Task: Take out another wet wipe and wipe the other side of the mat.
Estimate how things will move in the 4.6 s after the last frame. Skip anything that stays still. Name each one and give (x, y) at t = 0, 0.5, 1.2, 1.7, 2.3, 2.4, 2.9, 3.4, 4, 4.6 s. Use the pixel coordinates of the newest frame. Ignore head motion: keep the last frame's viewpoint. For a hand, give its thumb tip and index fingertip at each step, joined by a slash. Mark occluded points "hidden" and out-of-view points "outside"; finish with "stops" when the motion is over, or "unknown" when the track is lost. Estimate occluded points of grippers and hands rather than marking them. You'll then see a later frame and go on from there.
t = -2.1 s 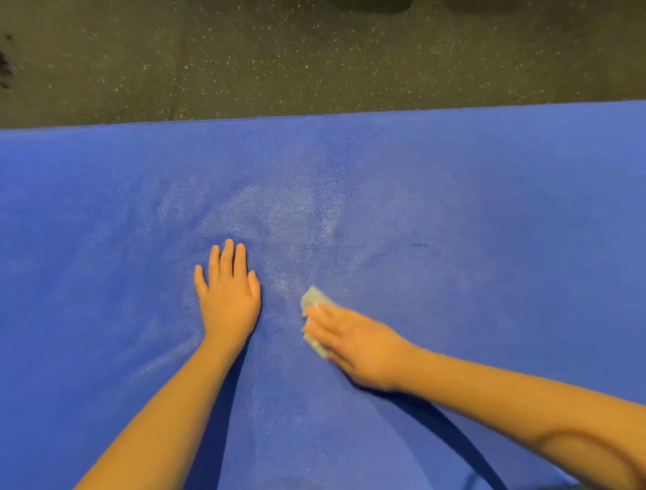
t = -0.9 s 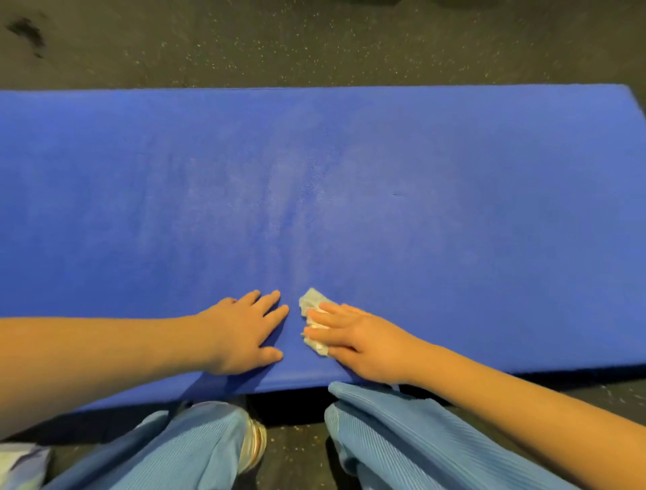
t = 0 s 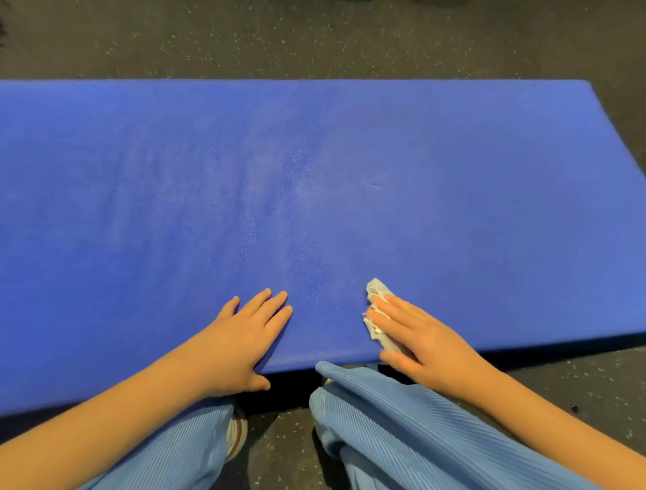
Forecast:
white wet wipe: (378, 308) (378, 308) (276, 324) (231, 301) (250, 249) (259, 232) (246, 245) (237, 255) (265, 180) (254, 165)
blue gym mat: (293, 217) (281, 212) (230, 222) (224, 231) stops
left hand: (276, 380)/(293, 299) (246, 346)/(263, 291) unknown
right hand: (380, 343)/(366, 308) (386, 344)/(365, 305) (283, 371)/(264, 329) (231, 332)/(228, 319) (250, 266)/(251, 260) (251, 253)/(258, 247) (245, 243)/(256, 241) (260, 274)/(249, 264) (270, 206)/(254, 188) (252, 186)/(250, 174)

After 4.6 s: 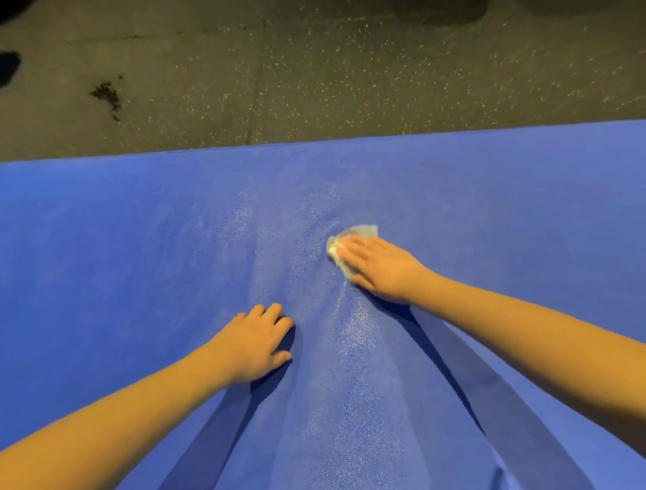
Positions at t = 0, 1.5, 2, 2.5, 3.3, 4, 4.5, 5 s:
white wet wipe: (348, 245) (376, 137) (390, 152) (427, 145) (381, 214) (374, 265) (384, 245) (385, 266)
left hand: (298, 352)/(292, 323) (315, 230)/(307, 222) (312, 231)/(304, 224) (320, 228)/(306, 222) (320, 229)/(306, 220) (320, 235)/(306, 218) (321, 259)/(310, 239) (323, 261)/(311, 239)
right hand: (347, 273)/(341, 251) (352, 164)/(361, 139) (378, 182)/(381, 152) (406, 169)/(418, 149) (374, 249)/(372, 231) (374, 283)/(367, 280) (388, 249)/(389, 253) (395, 272)/(391, 270)

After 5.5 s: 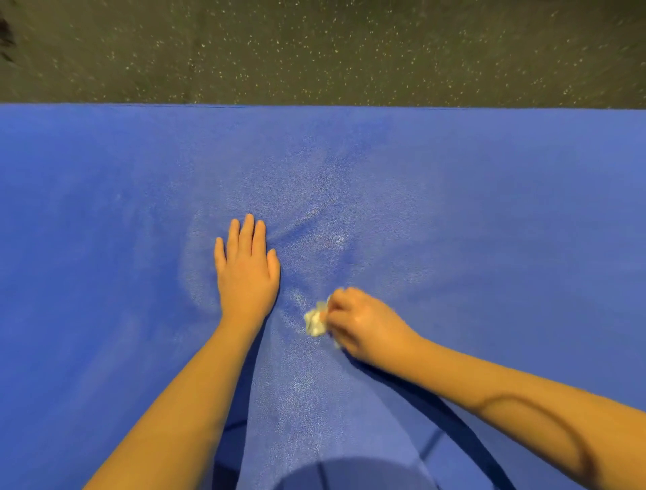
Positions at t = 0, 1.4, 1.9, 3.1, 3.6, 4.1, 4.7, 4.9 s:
white wet wipe: (317, 320) (335, 344) (308, 456) (381, 451) (381, 381) (370, 388) (376, 299) (359, 322)
left hand: (269, 251)/(258, 227) (268, 423)/(267, 349) (264, 429)/(265, 353) (267, 445)/(264, 369) (266, 445)/(265, 370) (274, 439)/(270, 365) (284, 392)/(274, 336) (288, 389)/(284, 326)
right hand: (331, 326)/(336, 327) (346, 353)/(353, 358) (322, 467)/(326, 463) (384, 458)/(402, 457) (387, 390)/(393, 397) (385, 405)/(393, 406) (386, 305)/(394, 314) (369, 325)/(384, 334)

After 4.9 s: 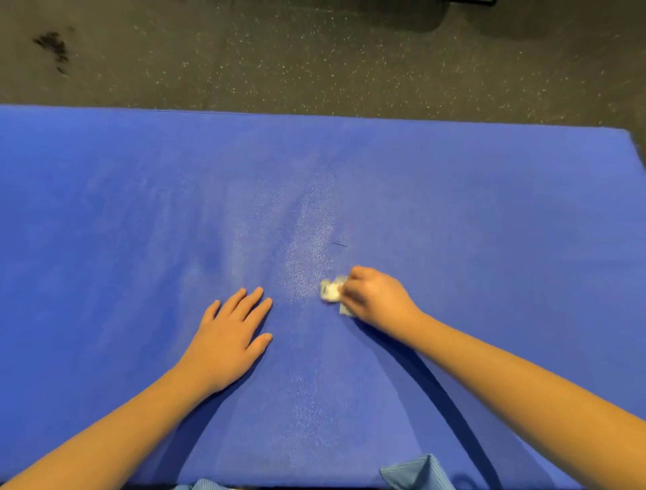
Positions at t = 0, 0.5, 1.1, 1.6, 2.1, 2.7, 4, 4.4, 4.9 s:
white wet wipe: (334, 292) (358, 222) (350, 219) (343, 223) (352, 208) (357, 149) (404, 126) (375, 163) (380, 181)
left hand: (268, 334)/(271, 294) (266, 339)/(260, 320) (279, 315)/(274, 296) (314, 205)/(303, 197) (310, 182)/(304, 181) (311, 184)/(304, 172) stops
right hand: (342, 294)/(356, 304) (366, 231)/(377, 235) (354, 228)/(367, 227) (356, 246)/(367, 239) (366, 222)/(373, 221) (360, 165)/(368, 168) (403, 141)/(408, 152) (378, 179)/(388, 185) (385, 183)/(387, 188)

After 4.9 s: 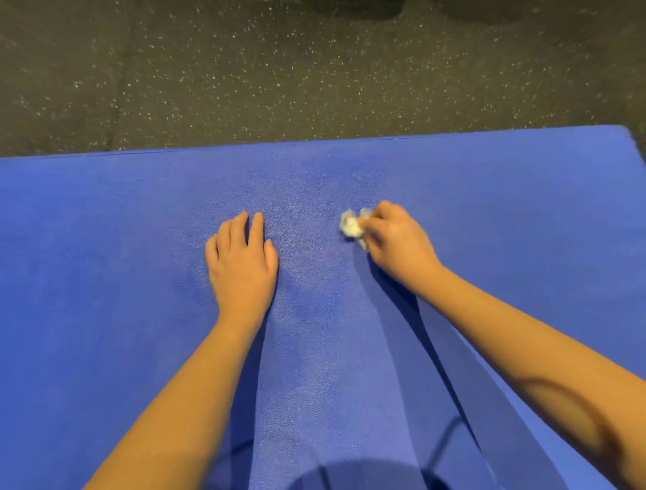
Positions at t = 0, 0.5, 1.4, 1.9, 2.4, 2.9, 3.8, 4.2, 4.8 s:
white wet wipe: (353, 225) (331, 281) (341, 307) (347, 325) (332, 416) (350, 440) outside outside outside
blue gym mat: (303, 318) (303, 318) (303, 318) (303, 318) (303, 318) (303, 318) (303, 318) (303, 318) (281, 340)
left hand: (262, 240)/(252, 221) (276, 271)/(259, 246) (268, 300)/(260, 273) (265, 306)/(256, 283) (265, 336)/(254, 302) (264, 335)/(252, 307) outside outside outside
right hand: (359, 229)/(363, 231) (341, 282)/(348, 291) (346, 315)/(345, 321) (353, 342)/(346, 343) (330, 443)/(331, 442) (359, 465)/(357, 463) outside outside outside

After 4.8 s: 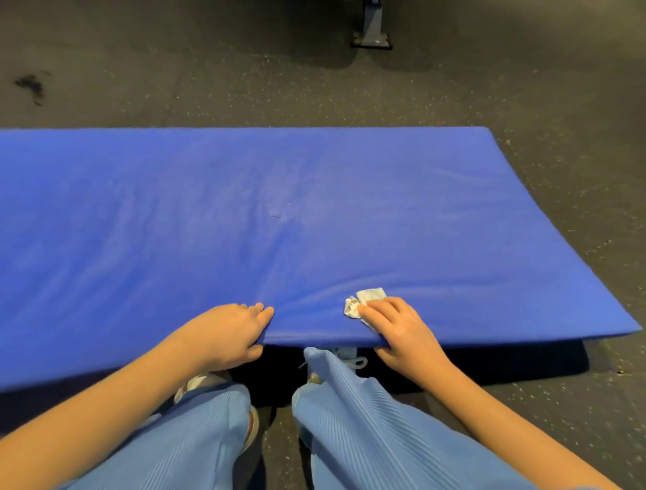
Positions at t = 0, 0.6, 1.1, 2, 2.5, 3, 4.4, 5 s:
white wet wipe: (363, 303) (319, 299) (277, 317) (240, 326) (255, 258) (242, 252) (254, 207) (243, 201)
blue gym mat: (257, 237) (222, 242) (195, 256) (218, 265) stops
left hand: (261, 341)/(267, 310) (202, 341)/(207, 329) (171, 378)/(184, 333) (197, 305)/(201, 289) (199, 283)/(196, 270) (200, 285)/(198, 268) (210, 283)/(199, 283) (225, 239)/(217, 207)
right hand: (384, 342)/(360, 309) (342, 337)/(310, 311) (297, 353)/(274, 336) (246, 328)/(256, 334) (262, 255)/(267, 261) (249, 261)/(258, 266) (274, 227)/(273, 219) (262, 212)/(261, 207)

